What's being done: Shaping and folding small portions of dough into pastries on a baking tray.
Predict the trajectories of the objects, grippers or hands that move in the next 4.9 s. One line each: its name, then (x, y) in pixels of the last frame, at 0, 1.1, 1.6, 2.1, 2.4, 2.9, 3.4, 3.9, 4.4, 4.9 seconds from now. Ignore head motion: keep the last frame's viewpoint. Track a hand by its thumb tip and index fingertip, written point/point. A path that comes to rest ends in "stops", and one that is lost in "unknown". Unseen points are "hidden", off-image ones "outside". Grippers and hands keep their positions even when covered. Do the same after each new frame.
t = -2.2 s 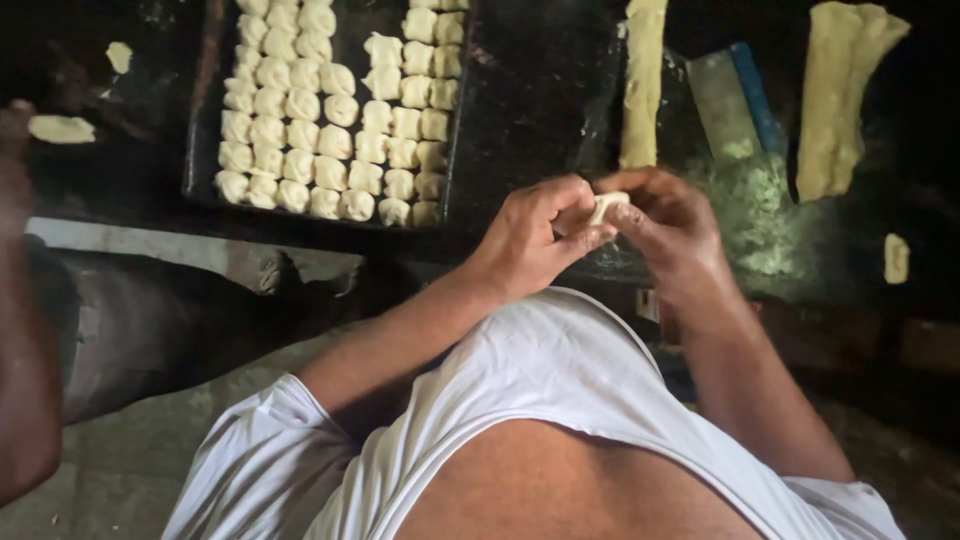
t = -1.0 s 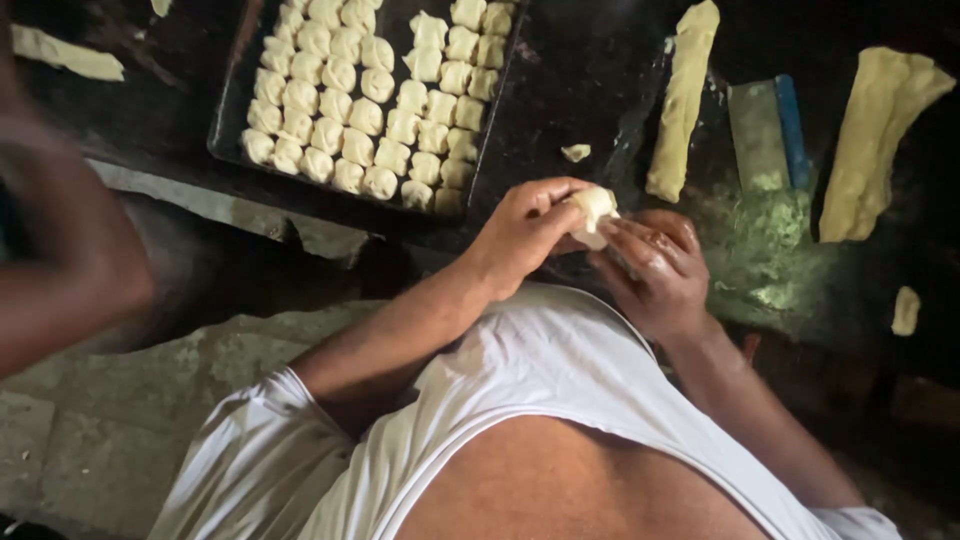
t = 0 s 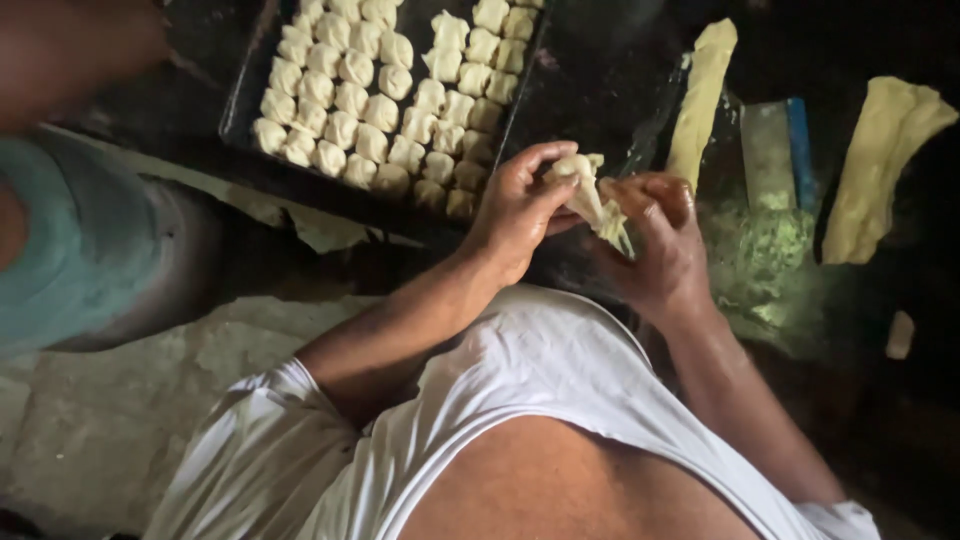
long narrow dough strip: (699, 105) (699, 105) (699, 105) (699, 105) (699, 105) (699, 105) (699, 105) (699, 105) (690, 169) (694, 274)
small dough piece: (585, 187) (562, 213) outside outside outside stops
left hand: (569, 180)/(572, 152) (448, 192)/(445, 154) (376, 233)/(370, 208) (358, 246)/(354, 222) (355, 247)/(356, 218) (502, 277)/(519, 260) (592, 320)/(607, 301) (605, 329)/(615, 315) (598, 308)/(605, 296) (648, 268)/(699, 197)
right hand: (593, 244)/(610, 182) (553, 229)/(562, 198) outside (455, 19)/(453, 4) (444, 19)/(443, 13) (281, 323)/(242, 279) (618, 177)/(607, 147) (616, 210)/(599, 158) (722, 67)/(737, 47) (752, 355)/(766, 348)

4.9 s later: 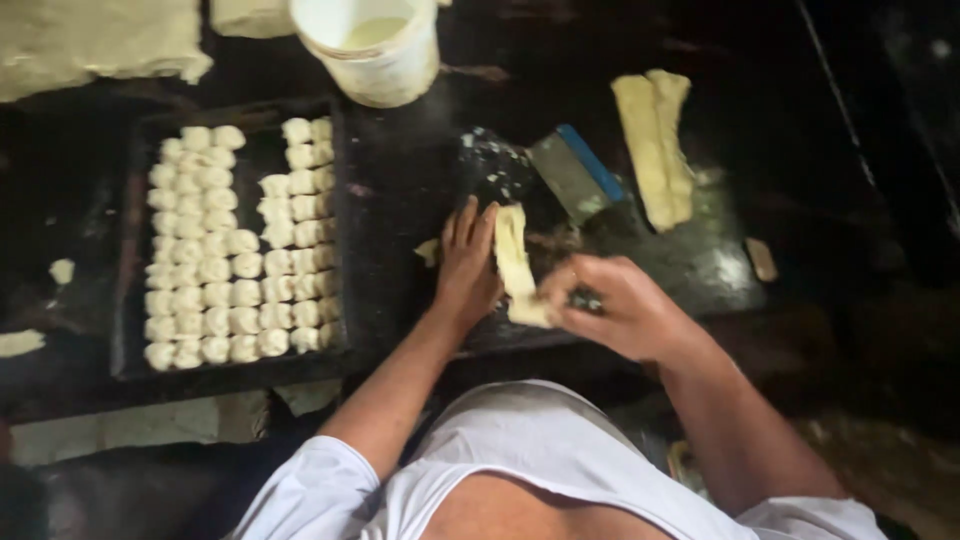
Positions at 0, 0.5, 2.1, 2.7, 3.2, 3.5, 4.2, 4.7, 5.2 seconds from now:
blue-handled dough scraper: (576, 172) (576, 172) (576, 172) (576, 172) (576, 172) (605, 120) (595, 271) (626, 238) (728, 232)
long narrow dough strip: (516, 267) (680, 291) (610, 238) (607, 250) (641, 253) (655, 230) stops
left hand: (499, 278)/(492, 205) (546, 303)/(565, 291) (570, 258)/(567, 239) (564, 264)/(562, 241) (495, 267)/(492, 256) (502, 268)/(493, 256) (521, 268)/(511, 260) stops
right hand: (556, 313)/(555, 303) (810, 285)/(808, 280) (625, 268)/(628, 228) (598, 284)/(586, 247) (548, 275)/(537, 252) (602, 154)/(633, 94) (596, 274)/(600, 231) (633, 256)/(639, 232) (708, 239)/(719, 214)

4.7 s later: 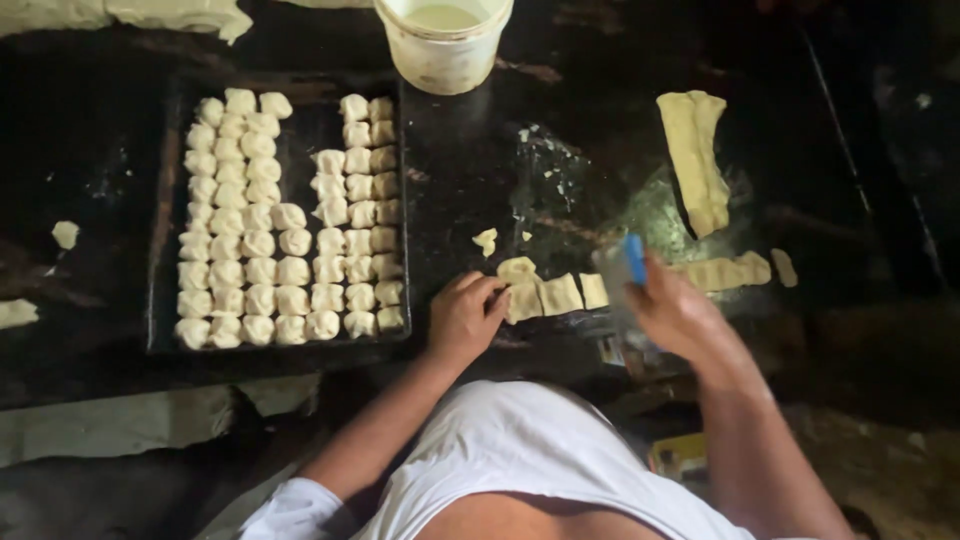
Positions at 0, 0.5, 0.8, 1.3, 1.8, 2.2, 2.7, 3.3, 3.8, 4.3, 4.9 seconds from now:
blue-handled dough scraper: (622, 273) (727, 274) (761, 254) (806, 228) (605, 189) stops
small dough piece: hidden (523, 304) (523, 304) (523, 304) (512, 296) (525, 243) (445, 259) (513, 270) (516, 275) (534, 269) (506, 273)
left hand: (507, 293)/(500, 285) (507, 295)/(500, 289) (506, 295)/(500, 287) (511, 297)/(501, 285) (514, 297)/(502, 285) (490, 266)/(486, 245) (425, 252)/(432, 230) (516, 280)/(514, 245) (519, 273)/(514, 264) (517, 292)/(501, 298) (503, 299)/(469, 249)
right hand: (625, 287)/(633, 262) (700, 274)/(713, 249) (756, 268)/(767, 253) (781, 230)/(791, 208) (593, 226)/(588, 206) (530, 274)/(530, 264) (498, 275)/(493, 267) (536, 264)/(525, 253) (548, 288)/(544, 281) (563, 261)/(566, 251) (517, 267)/(513, 256)

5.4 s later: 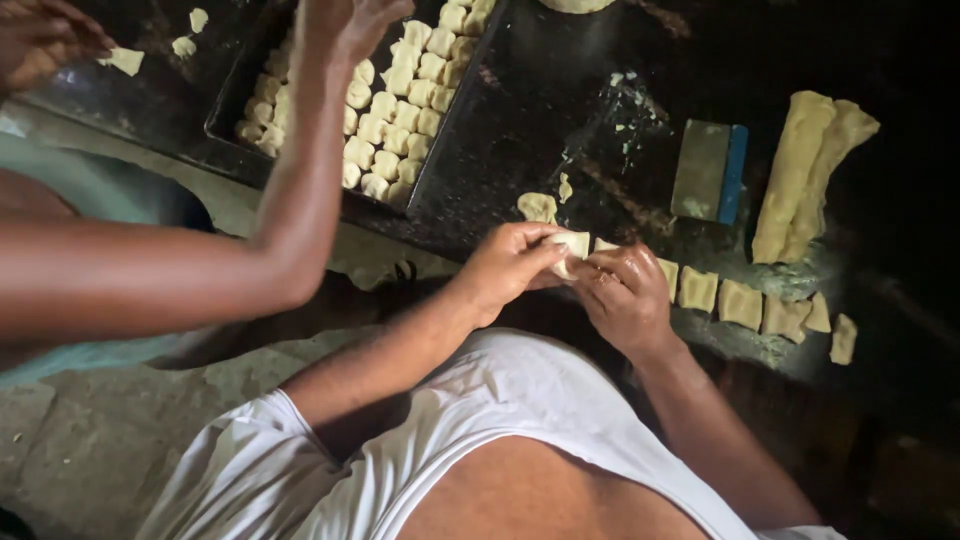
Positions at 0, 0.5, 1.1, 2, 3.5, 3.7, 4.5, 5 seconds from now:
small dough piece: (567, 255) (549, 236) (544, 241) hidden (458, 3) stops
small dough piece: (612, 283) (612, 283) (612, 283) (612, 283) (562, 212) (565, 225) (571, 243) (588, 258)
ragged dough scrap: (537, 207) (537, 207) (537, 207) (537, 207) (537, 207) (574, 274) hidden hidden
left hand: (561, 248)/(576, 240) (533, 236)/(509, 170) (441, 234)/(434, 200) (421, 248)/(417, 222) (556, 218)/(558, 207) (560, 233)/(564, 222) (569, 240)/(580, 228) (563, 265)/(546, 264)
right hand: (572, 281)/(574, 265) (546, 241)/(552, 226) (555, 238)/(557, 226) outside (571, 279)/(572, 267) (591, 284)/(586, 274) (578, 281)/(582, 264) (619, 269)/(621, 255)

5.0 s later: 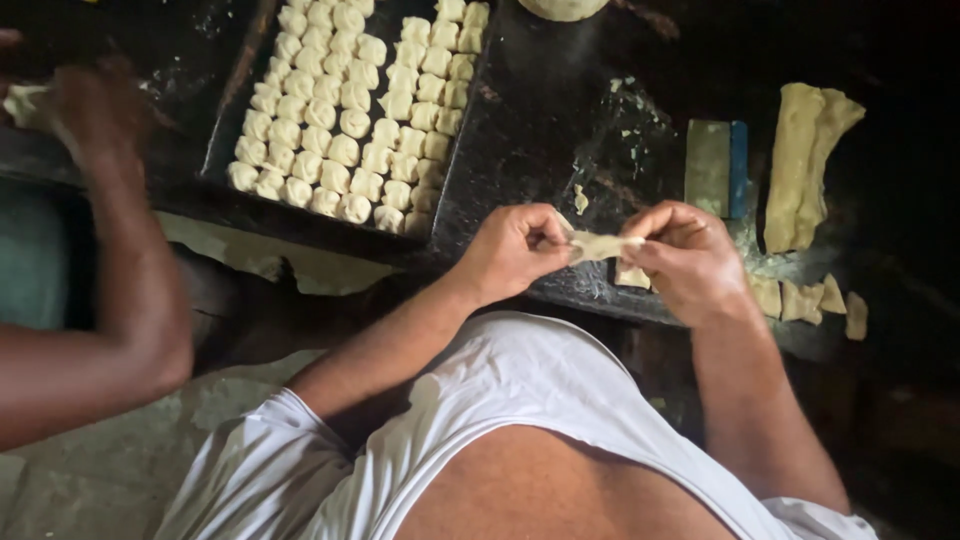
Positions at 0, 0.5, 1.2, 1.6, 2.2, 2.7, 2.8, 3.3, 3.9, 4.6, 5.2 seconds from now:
small dough piece: (600, 245) (572, 240) (563, 242) (534, 190) (496, 135) (457, 16) hidden hidden hidden (411, 13) (411, 13)
small dough piece: (631, 274) (631, 274) (631, 274) (631, 274) (631, 274) (631, 274) (631, 274) (631, 274) (534, 255) (545, 206) (573, 221)
left hand: (577, 254)/(559, 255) (553, 246)/(534, 242) (554, 247)/(553, 244) (521, 247)/(503, 194) (441, 257)/(434, 222) (379, 243)/(371, 218) (381, 242)/(373, 218) (411, 226)/(413, 206) (524, 256)/(536, 246) (541, 217)/(544, 204) (579, 246)/(574, 241)
right hand: (631, 253)/(632, 239) (594, 247)/(594, 217) (571, 253)/(576, 239) (544, 196)/(545, 185) (502, 152)/(496, 116) (444, 23)/(434, 6) (437, 1)/outside (612, 114)/(614, 106) (568, 254)/(564, 230) (566, 265)/(563, 251) (574, 221)/(575, 206)

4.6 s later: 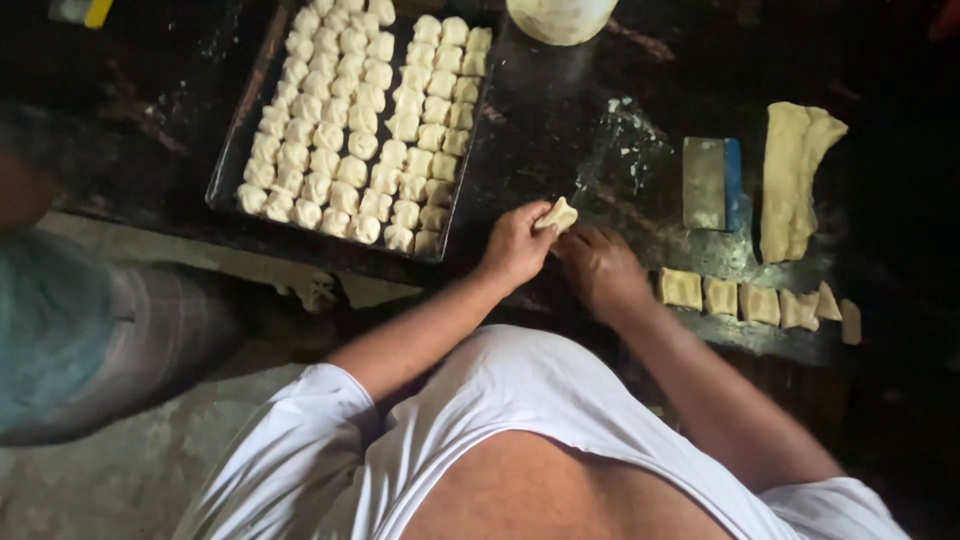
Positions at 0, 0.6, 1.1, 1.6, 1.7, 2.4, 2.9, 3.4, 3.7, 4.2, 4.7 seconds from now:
small dough piece: (557, 216) (588, 229) (566, 235) (577, 245) (563, 234) (559, 237) (537, 236) (510, 220) (484, 215) (353, 42) hidden
left hand: (554, 227)/(556, 214) (596, 252)/(590, 248) (569, 227)/(570, 220) (559, 249)/(545, 246) (552, 241)/(536, 245) (559, 257)/(571, 244) (554, 255)/(552, 245) (430, 228)/(413, 191) (375, 244)/(366, 220) (342, 253)/(329, 231) (399, 221)/(402, 201)
right hand: (581, 272)/(577, 259) (589, 229)/(589, 214) (585, 264)/(582, 251) (621, 260)/(626, 256) (655, 288)/(649, 282) (578, 252)/(584, 240) (560, 235)/(556, 223) (545, 213)/(537, 201) (515, 216)/(509, 194) (420, 58)/(417, 20) (667, 191)/(667, 180)

